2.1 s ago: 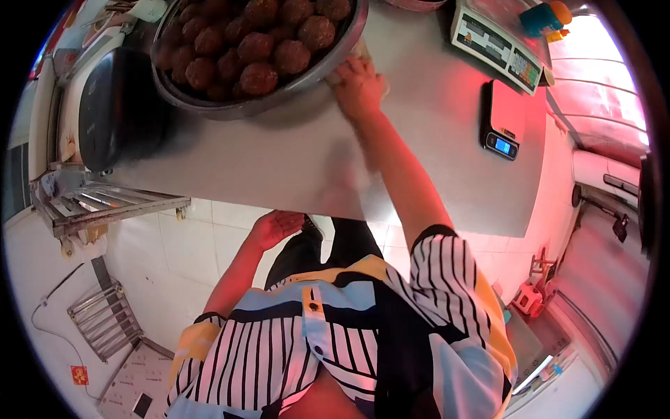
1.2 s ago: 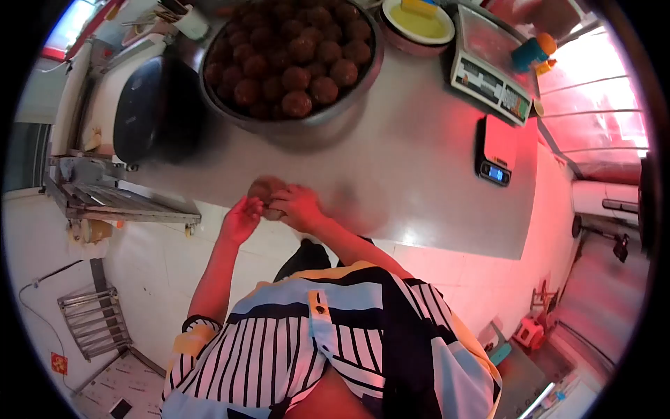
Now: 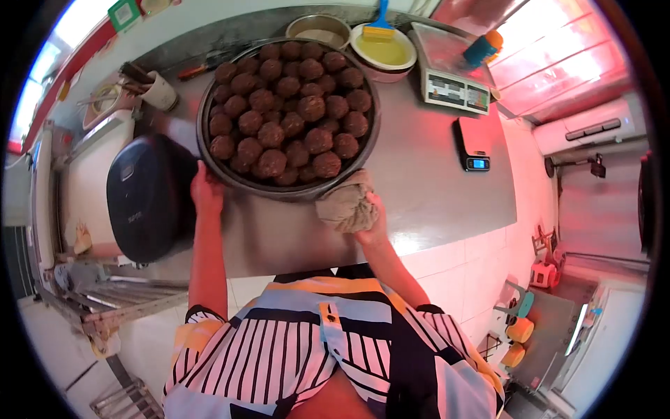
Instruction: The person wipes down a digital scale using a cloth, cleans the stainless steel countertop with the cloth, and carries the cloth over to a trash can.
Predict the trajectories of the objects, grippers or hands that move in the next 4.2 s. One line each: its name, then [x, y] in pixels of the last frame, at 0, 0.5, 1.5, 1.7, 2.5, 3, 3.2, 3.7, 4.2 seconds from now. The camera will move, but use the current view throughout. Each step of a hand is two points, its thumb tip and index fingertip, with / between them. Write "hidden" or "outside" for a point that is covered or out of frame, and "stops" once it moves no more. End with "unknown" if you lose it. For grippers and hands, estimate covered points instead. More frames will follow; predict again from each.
beige cleaning cloth: [347, 204] [389, 202] [318, 224] [227, 263] [297, 120] [192, 259] [185, 290] [223, 292] [294, 259]
large metal basin of meatballs: [289, 117] [312, 132] [407, 153] stops
left hand: [200, 162]/[210, 162] [237, 196]/[246, 191] [245, 296]/[265, 294] [232, 287]/[250, 282] [242, 277]/[253, 274] [204, 288]/[217, 281] [199, 301]/[209, 292] [221, 314]/[233, 309] [237, 289]/[252, 290]
right hand: [372, 190]/[352, 180] [407, 183]/[398, 177] [305, 238]/[313, 217] [244, 281]/[235, 273] [287, 138]/[289, 123] [204, 279]/[193, 269] [199, 294]/[188, 295] [229, 286]/[218, 284] [315, 267]/[305, 261]

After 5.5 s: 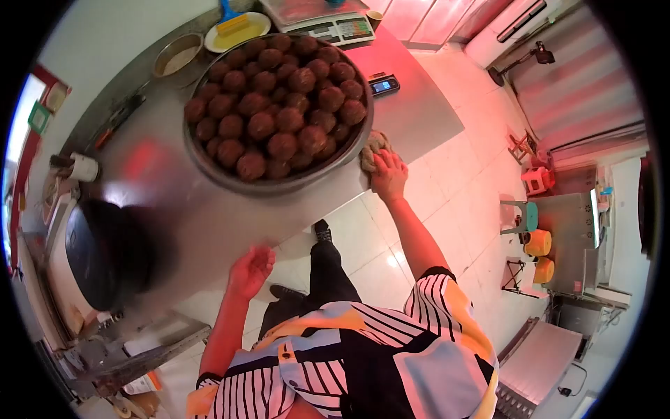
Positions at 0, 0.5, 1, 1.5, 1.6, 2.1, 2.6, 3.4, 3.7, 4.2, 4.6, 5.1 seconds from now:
beige cleaning cloth: [375, 152] [418, 72] [418, 72] [428, 117] [428, 102] [434, 91] [440, 80] [386, 47] [392, 57] [384, 49] [390, 52] [364, 55]
small digital kitchen scale: [381, 83] [381, 83] [381, 83] [381, 83] [381, 83] [381, 83] [381, 83] [371, 71] [389, 94] [389, 102] stops
left hand: [250, 246]/[265, 249] [267, 216]/[277, 214] [261, 209]/[269, 204] [270, 211]/[281, 208] [279, 210]/[290, 207] [374, 145]/[385, 145] [381, 118]/[390, 119] [359, 105]/[365, 106] [372, 137]/[378, 138] stops
right hand: [377, 170]/[375, 155] [423, 86]/[423, 75] [417, 85]/[421, 80] [427, 117]/[428, 101] [428, 105]/[425, 88] [432, 95]/[423, 80] [437, 79]/[429, 74] [386, 51]/[362, 51] [386, 55]/[367, 52] [384, 57]/[373, 48] [393, 60]/[383, 54] [376, 65]/[363, 62]

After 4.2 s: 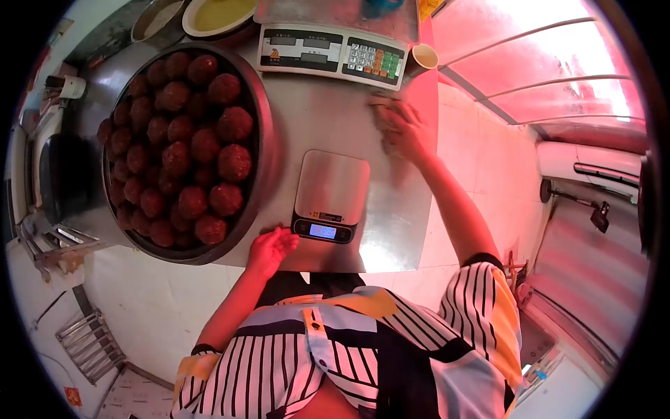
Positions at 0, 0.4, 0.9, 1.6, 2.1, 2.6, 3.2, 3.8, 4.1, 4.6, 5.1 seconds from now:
beige cleaning cloth: [389, 120] [399, 126] [353, 113] [325, 261] [142, 243] [117, 104] [91, 124] [102, 89] [111, 188] [91, 175] [94, 136]
left hand: [275, 229]/[286, 229] [276, 230]/[287, 230] [276, 228]/[288, 230] [237, 258]/[250, 259] [144, 301]/[150, 298] [118, 287]/[123, 282] [95, 258]/[99, 255] [93, 248]/[98, 247] [94, 247]/[98, 246] [92, 246]/[97, 247] [97, 250]/[102, 250]
right hand: [382, 130]/[373, 109] [395, 140]/[387, 124] [360, 135]/[343, 123] [323, 286]/[318, 273] [152, 263]/[142, 249] [107, 110]/[115, 92] [87, 138]/[86, 132] [100, 103]/[100, 90] [112, 198]/[110, 186] [92, 185]/[91, 176] [97, 149]/[97, 140]

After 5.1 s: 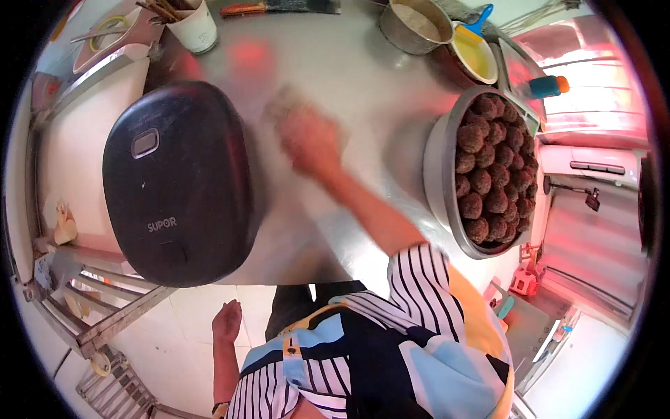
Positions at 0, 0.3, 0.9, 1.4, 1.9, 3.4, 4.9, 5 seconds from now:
beige cleaning cloth: [296, 117] [385, 119] [380, 142] [332, 201] [165, 265] [340, 256] [474, 344] [480, 339]
left hand: [222, 302]/[231, 301] [216, 292]/[227, 290] [219, 290]/[228, 289] [210, 318]/[220, 315] [208, 344]/[217, 340] [289, 308]/[298, 308] [561, 252]/[556, 258] [567, 252]/[562, 259]
right hand: [306, 140]/[306, 126] [367, 132]/[381, 114] [361, 173]/[369, 153] [324, 228]/[330, 208] [169, 280]/[158, 263] [340, 273]/[346, 259] [475, 343]/[477, 343] [481, 338]/[483, 339]

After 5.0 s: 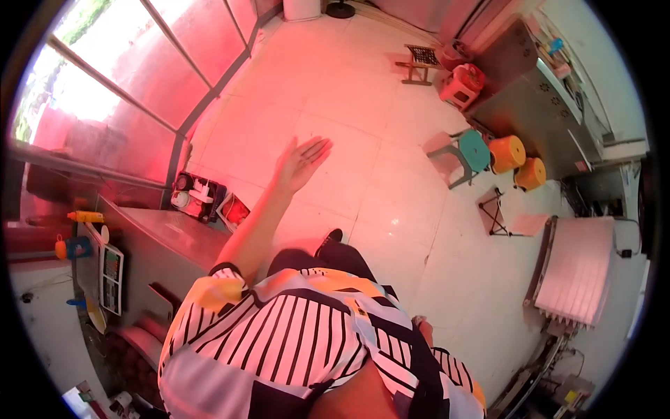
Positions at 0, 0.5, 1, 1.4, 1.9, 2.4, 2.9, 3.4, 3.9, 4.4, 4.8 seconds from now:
beige cleaning cloth: [417, 323] [467, 134] [505, 107] [510, 65] [504, 49] [486, 24] [469, 29] [434, 30] [430, 30] [437, 35] [431, 34]
left hand: [292, 134]/[319, 138] [396, 21]/[409, 34] outside/[464, 9] [473, 2]/[474, 11] [476, 10]/[477, 19] [471, 17]/[469, 26] [465, 21]/[464, 27] [430, 26]/[428, 30] [427, 28]/[426, 33] [434, 33]/[432, 37] [429, 31]/[425, 37]
right hand: [424, 312]/[420, 319] [473, 130]/[470, 130] [512, 105]/[506, 105] [516, 65]/[511, 67] [509, 50]/[506, 51] [487, 23]/[485, 24] [466, 28]/[466, 29] [434, 34]/[433, 34] [412, 46]/[413, 45] [436, 44]/[436, 45] [415, 49]/[416, 49]

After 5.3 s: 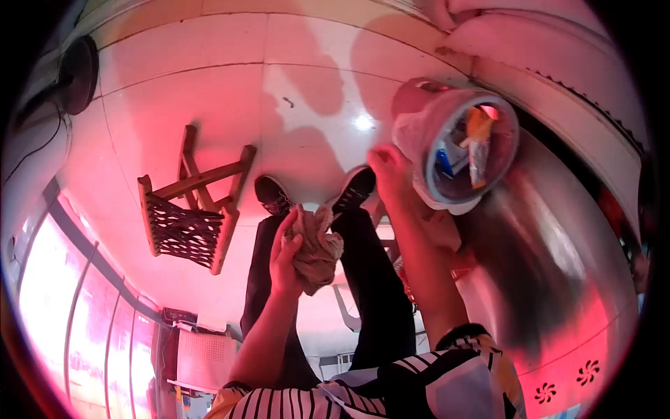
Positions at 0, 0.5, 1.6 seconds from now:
beige cleaning cloth: [315, 247] [315, 242] [324, 283]
left hand: [299, 238]/[299, 212] [299, 238]/[297, 214] [309, 272]/[304, 239]
right hand: [363, 150]/[365, 148] [288, 105]/[291, 99] [435, 193]/[420, 192]

